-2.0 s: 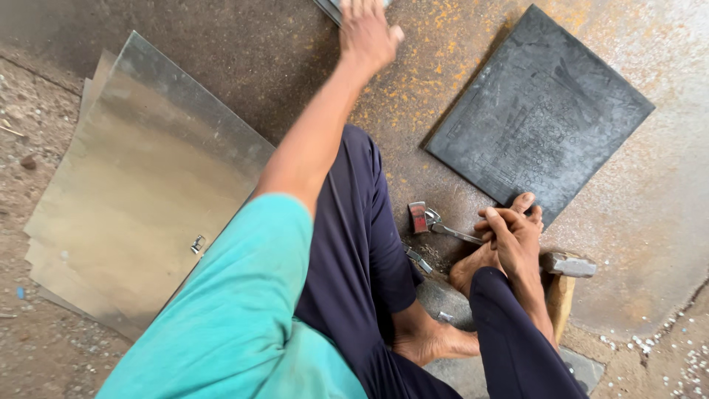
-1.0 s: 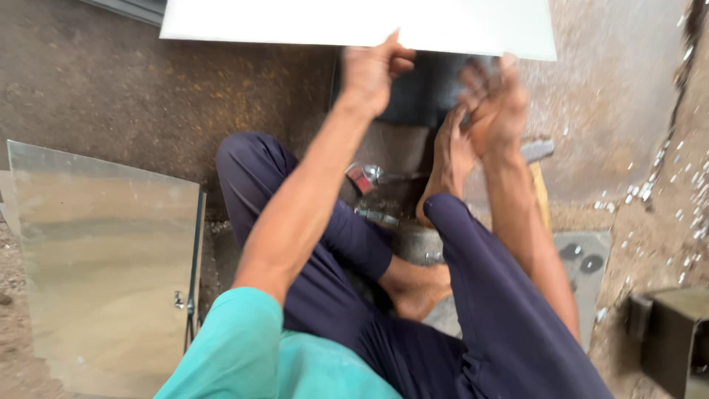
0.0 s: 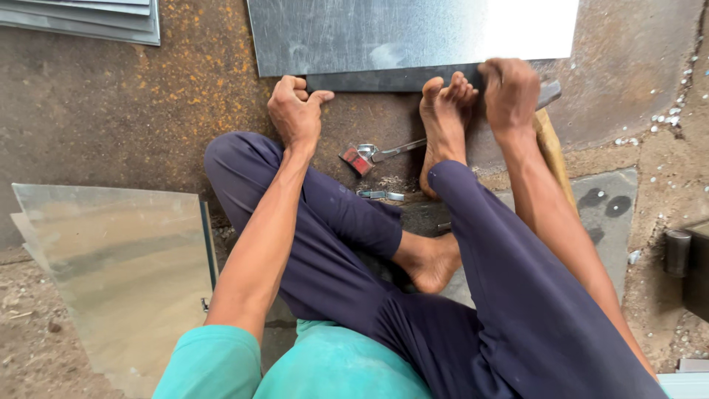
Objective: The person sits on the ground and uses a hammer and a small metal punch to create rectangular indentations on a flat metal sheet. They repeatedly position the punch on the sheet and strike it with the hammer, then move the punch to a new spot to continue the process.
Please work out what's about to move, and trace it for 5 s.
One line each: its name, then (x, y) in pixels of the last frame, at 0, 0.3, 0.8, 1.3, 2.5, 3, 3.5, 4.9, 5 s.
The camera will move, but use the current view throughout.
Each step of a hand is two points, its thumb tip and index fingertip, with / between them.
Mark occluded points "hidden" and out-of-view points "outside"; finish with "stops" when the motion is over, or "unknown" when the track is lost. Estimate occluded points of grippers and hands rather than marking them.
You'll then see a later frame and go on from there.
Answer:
galvanized metal sheet: (412, 30) (418, 34) (415, 29) (406, 43) (407, 15) stops
wooden-handled hammer: (551, 144) (551, 144) (551, 144) (551, 144) (539, 119) (524, 127) (492, 114) (498, 91) (608, 63)
red rectangular metal punch: (357, 161) (357, 161) (357, 161) (357, 161) (403, 48) hidden hidden (414, 65) (418, 78)
left hand: (333, 94)/(306, 89) (337, 100)/(307, 95) (311, 72)/(288, 76) (263, 74)/(254, 53) (407, 47)/(405, 43) unknown
right hand: (486, 64)/(489, 63) (480, 85)/(494, 71) (499, 65)/(509, 58) (547, 56)/(561, 39) (533, 157)/(559, 142) (523, 141)/(513, 159) (492, 139)/(486, 155) (482, 127)/(479, 150) (466, 118)/(466, 139)

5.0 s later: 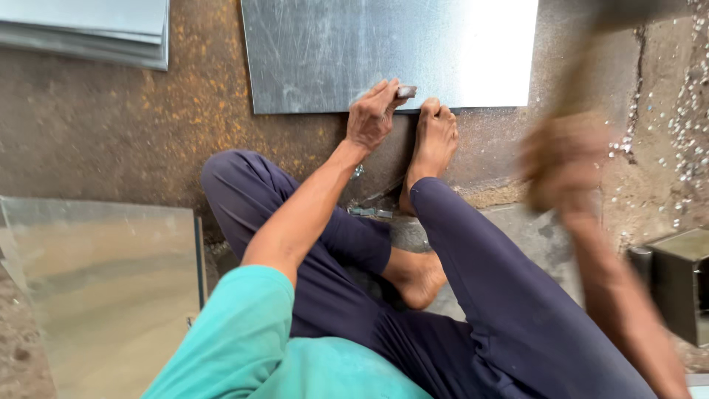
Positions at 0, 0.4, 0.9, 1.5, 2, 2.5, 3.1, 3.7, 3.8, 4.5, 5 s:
wooden-handled hammer: (582, 78) (492, 103) (617, 70) (461, 106) (443, 103) (502, 104) (526, 83) (502, 114) (499, 114) (614, 153) (523, 136)
red rectangular metal punch: (404, 93) (399, 82) (399, 77) (371, 99) (334, 149) stops
narrow steel chisel: (391, 169) (391, 169) (391, 169) (391, 169) (407, 169) (408, 50) (410, 61) (383, 56) (382, 58) (411, 66) (374, 76)
left hand: (396, 91)/(396, 72) (386, 78)/(395, 65) (398, 79)/(392, 61) (365, 101)/(371, 90) (392, 184)/(392, 169) (406, 60)/(406, 48) (411, 59)/(413, 54) (393, 61)/(392, 51) (395, 62)/(395, 53) (403, 64)/(411, 56) (391, 86)/(389, 78)
right hand: (451, 131)/(453, 151) (483, 133)/(481, 152) (586, 117)/(558, 132) (458, 132)/(467, 148) (452, 129)/(468, 152) (502, 126)/(496, 155) (494, 117)/(491, 140) (500, 139)/(500, 165) (500, 137)/(499, 163) (463, 120)/(470, 138) (518, 160)/(512, 184)

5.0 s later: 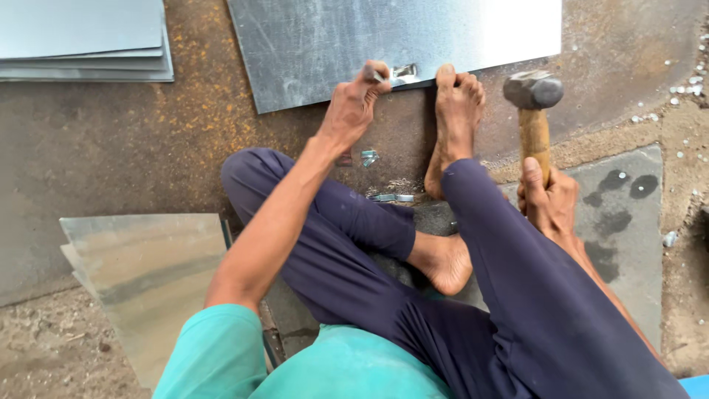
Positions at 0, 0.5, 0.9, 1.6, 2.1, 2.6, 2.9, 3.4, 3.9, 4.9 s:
galvanized metal sheet: (397, 33) (397, 33) (397, 33) (397, 33) (385, 29) (388, 15) (321, 45) (139, 294) (154, 311) (154, 311)
wooden-handled hammer: (534, 133) (534, 140) (561, 166) (537, 163) stops
narrow steel chisel: (376, 75) (425, 159) stops
left hand: (389, 89)/(387, 80) (405, 67)/(392, 68) (407, 70)/(383, 74) (396, 63)/(380, 58) (389, 61)/(388, 57) (399, 129)/(401, 124) (293, 104)/(299, 103) (166, 376)/(165, 372) (231, 274)/(187, 250) unknown
right hand: (528, 161)/(524, 185) (529, 168)/(530, 191) (556, 189)/(584, 193) (496, 95)/(503, 86) (514, 55)/(513, 56) (530, 49)/(519, 59) (463, 83)/(458, 89) (353, 144)/(357, 150) (374, 146)/(378, 150) (392, 166)/(396, 157)

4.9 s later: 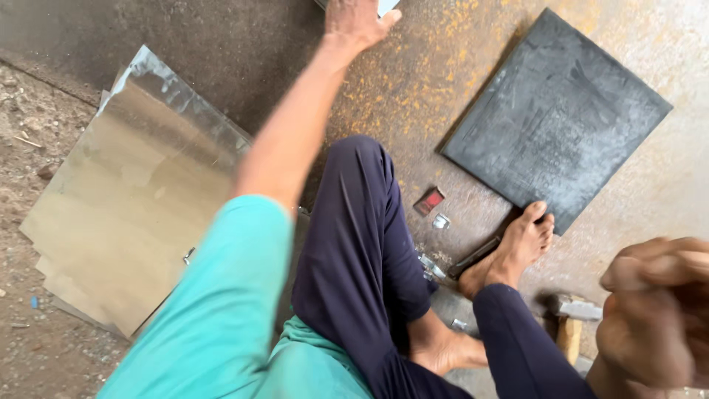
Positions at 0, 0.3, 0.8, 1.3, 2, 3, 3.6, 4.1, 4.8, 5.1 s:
smooth silver metal sheet: hidden (437, 7) outside (708, 158) outside stops
wooden-handled hammer: (571, 330) (571, 330) (571, 330) (571, 330) (571, 330) (622, 318) (633, 312) (685, 272) outside (706, 267)
red rectangular metal punch: (429, 201) (429, 201) (429, 201) (429, 201) (429, 201) (539, 129) hidden hidden (553, 162) (551, 145)
right hand: (624, 259)/(643, 257) (644, 214)/(671, 198) outside (686, 213)/(650, 207) (645, 225)/(637, 230) (588, 321)/(621, 330) (599, 318)/(587, 322) (632, 292)/(614, 289) (656, 270)/(631, 281) (643, 286)/(608, 300)

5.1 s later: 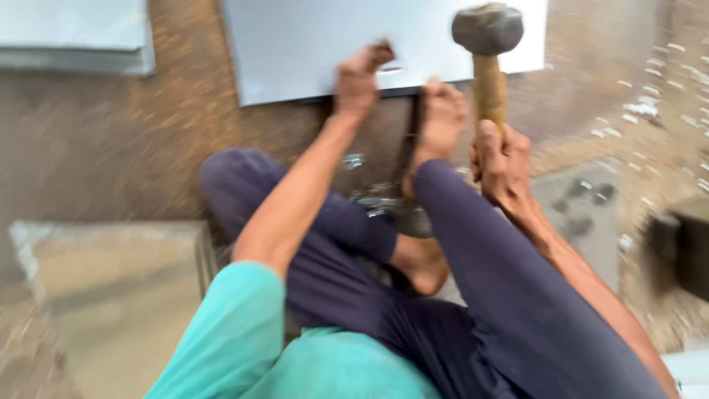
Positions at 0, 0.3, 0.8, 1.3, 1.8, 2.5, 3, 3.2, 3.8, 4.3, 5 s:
wooden-handled hammer: (489, 86) (477, 110) (554, 63) (494, 86) (597, 74) (431, 96) (439, 95) (439, 87) (476, 98) (527, 86) (471, 115)
red rectangular metal punch: (382, 52) (391, 59) (392, 75) (388, 57) (396, 55) (348, 177) stops
narrow steel chisel: (402, 158) (402, 158) (402, 158) (402, 158) (402, 158) (402, 158) (383, 158) (339, 94) (379, 59) (397, 63) (363, 65)
left hand: (388, 61)/(389, 55) (393, 65)/(390, 60) (387, 74)/(385, 57) (396, 68)/(397, 61) (390, 68)/(390, 49) (395, 159)/(388, 154) (385, 156)/(388, 154) (350, 103)/(353, 88) (398, 61)/(396, 49) (403, 62)/(401, 50) (378, 62)/(379, 49)
right hand: (486, 129)/(479, 157) (477, 145)/(474, 172) (433, 104)/(439, 94) (498, 127)/(488, 157) (430, 102)/(433, 91) (442, 127)/(457, 149) (454, 126)/(467, 150) (453, 121)/(467, 146) (486, 128)/(485, 160) (484, 115)/(487, 138) (482, 144)/(485, 170)

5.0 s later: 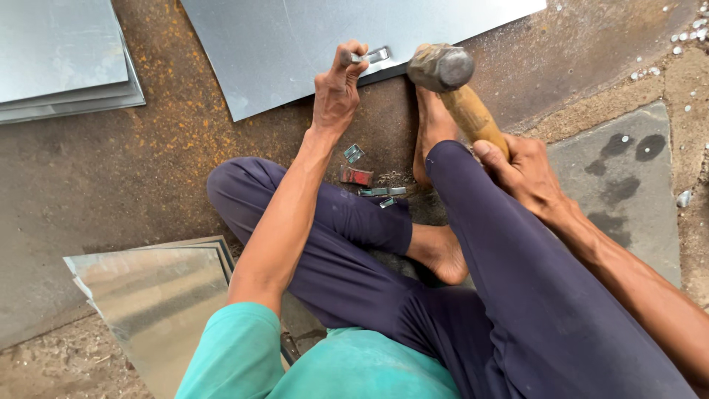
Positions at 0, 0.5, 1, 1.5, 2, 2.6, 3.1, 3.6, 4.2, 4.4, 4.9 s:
smooth silver metal sheet: (338, 29) (338, 29) (338, 29) (338, 29) (338, 29) (338, 29) (319, 36) (146, 345) (156, 351) stops
smooth silver metal sheet: (59, 44) (59, 44) (59, 44) hidden hidden hidden hidden hidden (130, 112) (138, 78) (233, 1)
wooden-handled hammer: (468, 109) (657, 81) (535, 90) (535, 87) (532, 86) (528, 113) stops
narrow steel chisel: (357, 58) (385, 27) (393, 151) stops
left hand: (361, 63)/(360, 50) (368, 41)/(369, 29) (371, 78)/(358, 78) (369, 40)/(354, 44) (376, 44)/(339, 50) (406, 151)/(404, 145) (262, 87)/(276, 103) outside/(202, 394) (114, 131)/(122, 139) (95, 81)/(105, 89) outside
right hand: (480, 143)/(489, 166) (494, 130)/(492, 125) (530, 125)/(549, 152) (535, 125)/(565, 118) (537, 124)/(560, 115) (486, 44)/(489, 43) (460, 33)/(461, 40) (295, 182)/(299, 179) (341, 139)/(344, 138) (346, 130)/(347, 131) (398, 4)/(361, 6)

